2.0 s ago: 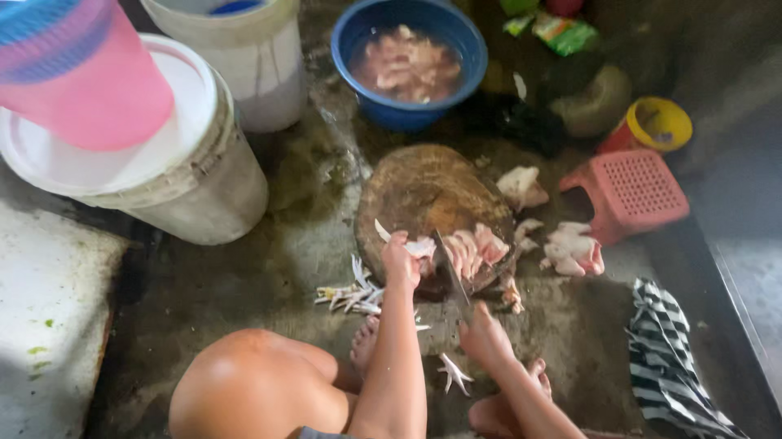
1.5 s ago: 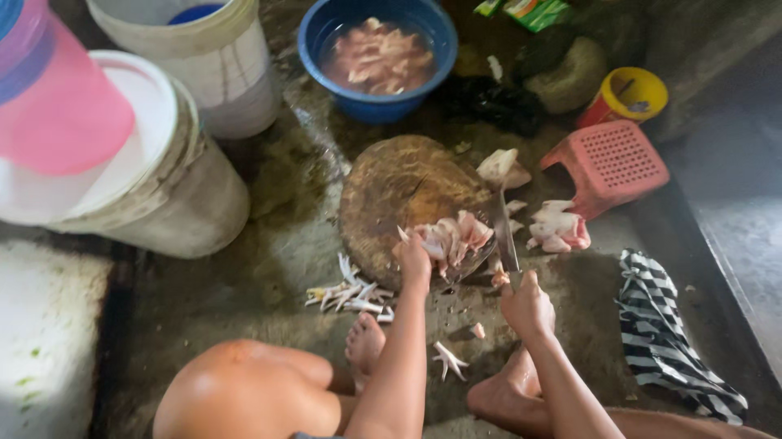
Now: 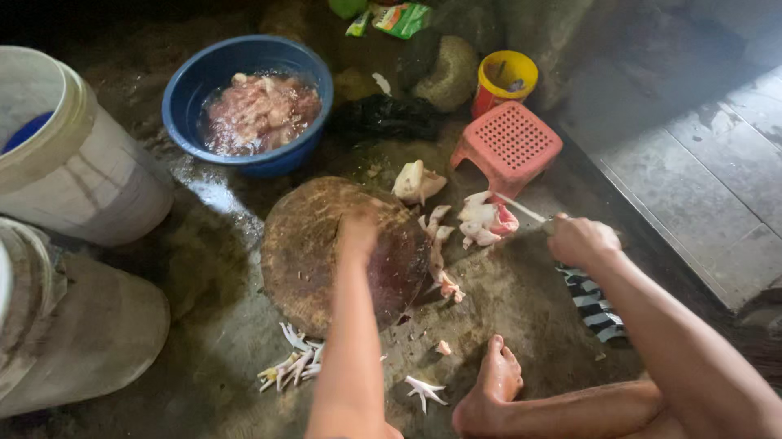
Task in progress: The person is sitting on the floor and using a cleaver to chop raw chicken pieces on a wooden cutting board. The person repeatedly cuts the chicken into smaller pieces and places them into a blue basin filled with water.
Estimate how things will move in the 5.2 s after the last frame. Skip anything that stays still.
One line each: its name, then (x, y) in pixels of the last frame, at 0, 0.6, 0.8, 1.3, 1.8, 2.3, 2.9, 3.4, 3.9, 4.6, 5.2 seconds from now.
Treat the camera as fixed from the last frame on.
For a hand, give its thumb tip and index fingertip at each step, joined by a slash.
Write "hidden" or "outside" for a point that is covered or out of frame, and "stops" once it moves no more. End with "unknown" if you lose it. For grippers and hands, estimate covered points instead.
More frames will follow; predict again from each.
metal cleaver: (520, 210) (544, 226) (575, 211) (539, 239) (480, 272) (376, 304) (481, 238) (446, 251) (449, 253) (425, 263) (408, 258)
chicken carcass section with wing: (486, 219) (486, 243) (483, 249) (413, 256) (387, 271) (300, 250) (333, 266) (381, 255) stops
left hand: (378, 204)/(376, 208) (482, 247)/(459, 231) (476, 233)/(468, 237) (399, 264)/(386, 230) (399, 290)/(352, 259) (311, 263)/(319, 247) (341, 275)/(345, 258) (380, 247)/(322, 234) (382, 259)/(350, 240) (390, 261)/(347, 251) (391, 260)/(348, 248)
right hand: (555, 242)/(561, 235) (603, 280)/(614, 263) (601, 279)/(619, 258) (591, 319)/(601, 286) (524, 339)/(534, 313) (416, 335)/(419, 319) (475, 276)/(484, 279) (463, 300)/(473, 302) (459, 302)/(474, 294) (443, 317)/(457, 301) (429, 311)/(442, 298)

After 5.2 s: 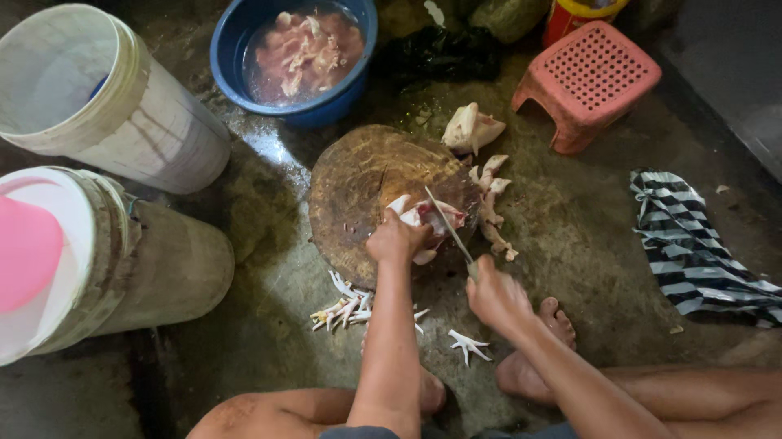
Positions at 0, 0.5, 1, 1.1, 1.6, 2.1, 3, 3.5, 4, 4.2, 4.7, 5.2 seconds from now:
metal cleaver: (448, 226) (432, 200) (440, 181) (438, 177) (439, 184) (437, 203) (521, 182) (488, 200) (442, 226) (445, 260) (430, 254) (367, 194)
chicken carcass section with wing: (424, 221) (423, 219) (418, 215) (422, 217) (422, 213) (425, 216) (358, 230) (373, 234) (426, 229) (422, 239) (423, 228) (407, 215)
small raw chicken chunk: hidden hidden hidden hidden hidden (449, 210) (442, 192) hidden hidden hidden hidden hidden
left hand: (431, 226)/(387, 213) (423, 227)/(389, 212) (422, 219)/(388, 208) (430, 225)/(389, 208) (427, 224)/(386, 209) (424, 222)/(387, 205) (458, 189)/(449, 188) (363, 202)/(304, 198) (411, 245)/(381, 217) (406, 237)/(392, 221) (406, 240)/(413, 227) (398, 225)/(385, 215)
right hand: (469, 281)/(483, 268) (454, 252)/(467, 240) (453, 229)/(462, 223) (456, 221)/(467, 217) (456, 240)/(474, 220) (455, 247)/(470, 229) (518, 246)/(522, 251) (492, 262)/(495, 260) (472, 298)/(488, 264) (478, 320)/(492, 293) (462, 313)/(480, 292) (396, 228)/(409, 206)

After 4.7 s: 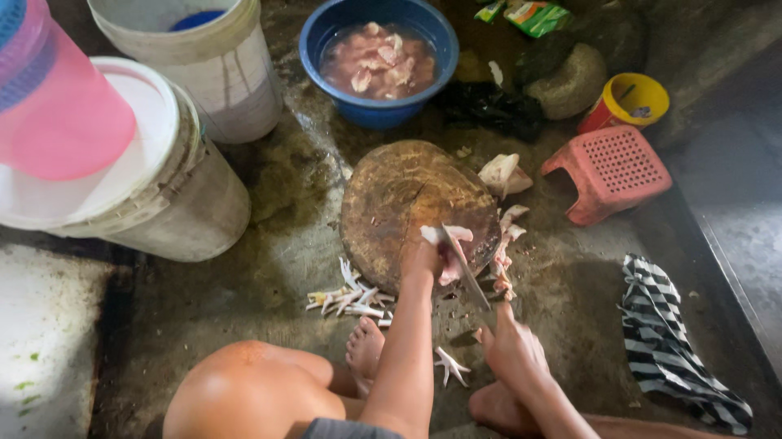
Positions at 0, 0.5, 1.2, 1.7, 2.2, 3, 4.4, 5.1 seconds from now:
metal cleaver: (464, 268) (416, 201) (493, 255) (486, 227) (484, 260) (487, 250) (483, 274) (454, 220)
chicken carcass section with wing: (445, 249) (431, 234) (444, 228) (438, 219) (451, 213) (441, 229) (437, 218) (434, 244)
left hand: (438, 252)/(446, 243) (431, 237)/(420, 226) (445, 255)/(428, 203) (434, 248)/(435, 225) (437, 242)/(441, 231) (430, 248)/(434, 226) (411, 236)/(406, 223) (434, 247)/(417, 234)
right hand: (482, 328)/(501, 314) (433, 238)/(449, 224) (497, 315)/(505, 309) (498, 307)/(514, 290) (496, 325)/(517, 314) (509, 317)/(521, 301) (505, 339)/(522, 326) (467, 274)/(484, 260)

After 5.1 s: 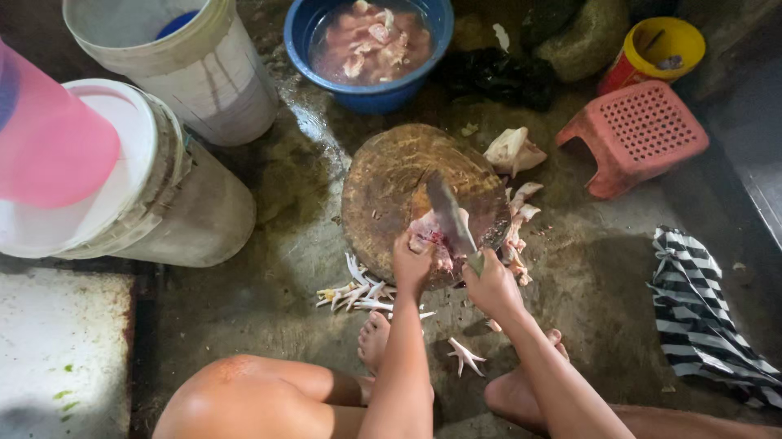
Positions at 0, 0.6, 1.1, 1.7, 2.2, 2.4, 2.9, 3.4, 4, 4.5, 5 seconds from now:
metal cleaver: (450, 213) (436, 225) (436, 189) (438, 203) (445, 227) (447, 230) (515, 222) (501, 248) (486, 270) (466, 221) (497, 194)
chicken carcass section with wing: (436, 237) (441, 235) (439, 232) (438, 238) (427, 233) (362, 224) (368, 215) stops
raw chicken half with wing: hidden hidden hidden hidden hidden (465, 227) (443, 217) (454, 238) (459, 235) (458, 225) (461, 228)
left hand: (432, 242)/(413, 229) (434, 242)/(417, 226) (434, 244)/(418, 229) (426, 243)/(422, 233) (410, 247)/(397, 236) (362, 229)/(351, 225) (466, 223)/(444, 223) (447, 217)/(431, 218) (448, 232)/(432, 222) (452, 232)/(441, 229) (449, 228)/(440, 229)
right hand: (466, 269)/(484, 253) (453, 274)/(468, 263) (449, 257)/(465, 252) (452, 259)/(470, 253) (462, 285)/(477, 276) (460, 280)/(477, 273) (514, 294)/(521, 295) (511, 314)/(532, 300) (503, 329)/(521, 320) (484, 273)/(498, 266) (503, 243)/(510, 243)

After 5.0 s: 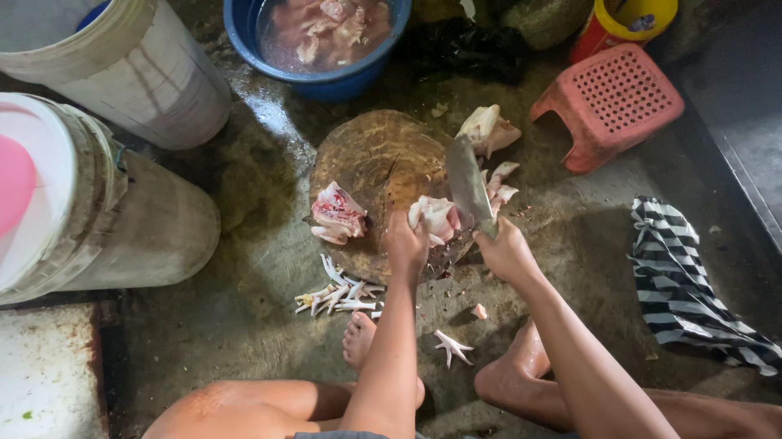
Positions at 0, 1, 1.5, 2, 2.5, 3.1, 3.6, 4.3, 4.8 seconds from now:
metal cleaver: (469, 183) (463, 251) (419, 175) (490, 106) (464, 193) (446, 242) (405, 186) (420, 221) (455, 128)
raw chicken half with wing: (435, 219) (437, 214) (426, 218) (427, 220) (420, 227) (422, 221) (417, 222) stops
left hand: (422, 221)/(413, 222) (433, 231)/(420, 222) (427, 224)/(417, 219) (413, 220)/(404, 223) (406, 224)/(395, 216) (414, 226)/(406, 222) (416, 229)/(408, 221) (408, 225)/(400, 222) (407, 228)/(400, 225)
right hand: (477, 234)/(485, 233) (485, 310)/(502, 293) (436, 223)/(455, 206) (467, 221)/(482, 208) (469, 252)/(490, 237) (474, 301)/(492, 281) (428, 234)/(434, 220) (436, 258)/(454, 250) (449, 239)/(463, 226)

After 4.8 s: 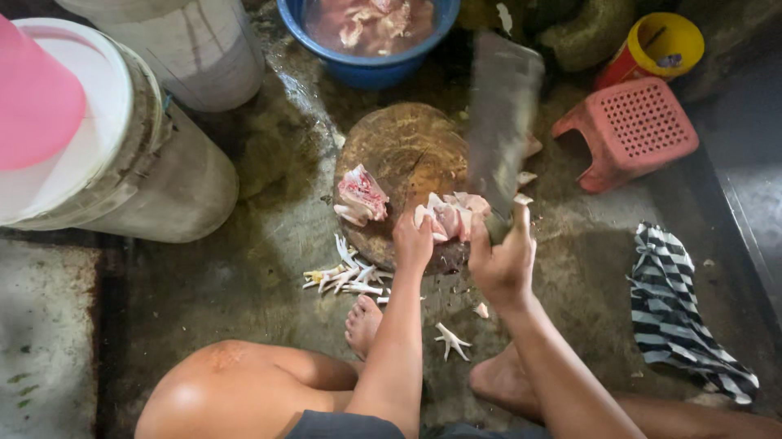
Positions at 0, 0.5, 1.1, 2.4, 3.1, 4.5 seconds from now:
metal cleaver: (501, 124) (457, 217) (455, 233) (435, 209) (437, 221) (418, 221)
raw chicken half with wing: (435, 218) (432, 222) (434, 228) (410, 227) (408, 232) (374, 221)
left hand: (428, 219)/(421, 216) (428, 219)/(422, 217) (432, 228)/(426, 215) (408, 236)/(405, 238) (403, 240)/(390, 242) (375, 217)/(380, 216)
right hand: (479, 231)/(492, 221) (475, 275)/(490, 268) (471, 282)/(483, 273) (447, 259)/(453, 253) (448, 262)/(460, 256) (440, 272)/(452, 252)

